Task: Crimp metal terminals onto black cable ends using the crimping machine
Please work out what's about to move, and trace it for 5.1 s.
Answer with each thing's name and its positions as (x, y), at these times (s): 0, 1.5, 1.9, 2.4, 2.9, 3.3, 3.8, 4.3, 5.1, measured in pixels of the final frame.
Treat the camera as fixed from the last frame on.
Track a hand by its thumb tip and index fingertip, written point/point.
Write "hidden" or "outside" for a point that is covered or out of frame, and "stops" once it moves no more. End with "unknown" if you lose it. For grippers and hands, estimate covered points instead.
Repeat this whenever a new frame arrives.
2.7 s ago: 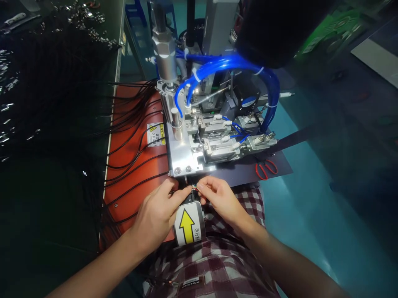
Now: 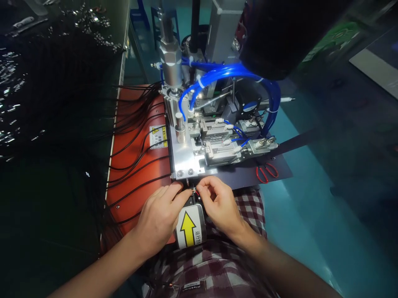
right hand: (200, 186)/(199, 191) (197, 183)/(200, 189) (201, 184)/(202, 190) (197, 187)/(200, 194) (202, 193)/(200, 201) (201, 186)/(201, 196) (197, 185)/(199, 192) stops

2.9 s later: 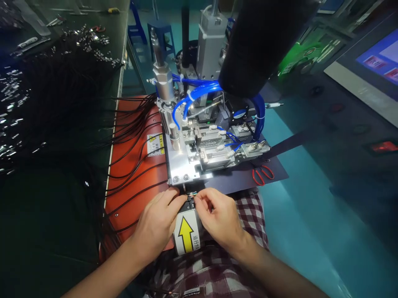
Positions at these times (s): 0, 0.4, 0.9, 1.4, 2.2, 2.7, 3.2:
left hand: (179, 205)/(187, 198) (178, 205)/(189, 198) (175, 205)/(187, 200) (176, 204)/(187, 199) (179, 210)/(189, 199) (177, 207)/(189, 198) (162, 230)/(165, 204)
right hand: (199, 198)/(198, 206) (198, 191)/(199, 201) (194, 190)/(197, 197) stops

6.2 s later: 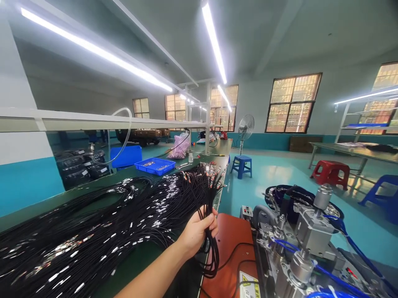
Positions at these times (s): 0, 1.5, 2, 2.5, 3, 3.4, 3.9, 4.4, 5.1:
bundle of black cables: (206, 219) (193, 222) (181, 196) (190, 201) hidden hidden hidden hidden hidden
left hand: (216, 214)/(215, 215) (201, 214)/(201, 224) (185, 183)/(186, 186) (189, 189)/(188, 190) outside outside outside unknown

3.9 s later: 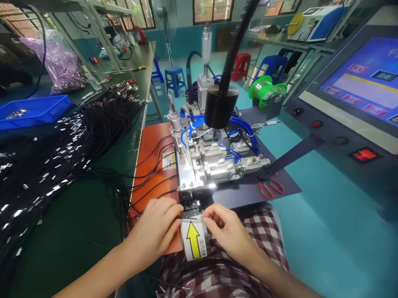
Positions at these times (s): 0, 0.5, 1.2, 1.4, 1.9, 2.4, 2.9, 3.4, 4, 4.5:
black cable with stripped end: (192, 219) (200, 213) (197, 211) (200, 211) (199, 209) (199, 211) stops
left hand: (178, 218)/(184, 217) (201, 214)/(200, 221) (199, 211)/(198, 214) (202, 208)/(202, 210) (202, 207)/(201, 208) (201, 210)/(200, 211) (200, 214)/(199, 218) (201, 215)/(199, 220) (199, 211)/(196, 217) (199, 211)/(196, 217)
right hand: (205, 218)/(205, 223) (212, 207)/(211, 214) (201, 212)/(202, 217) (201, 213)/(204, 219) (202, 212)/(202, 218) (204, 212)/(204, 218) (202, 211)/(205, 217) (204, 212)/(206, 219) (202, 213)/(204, 216) (200, 213)/(203, 216)

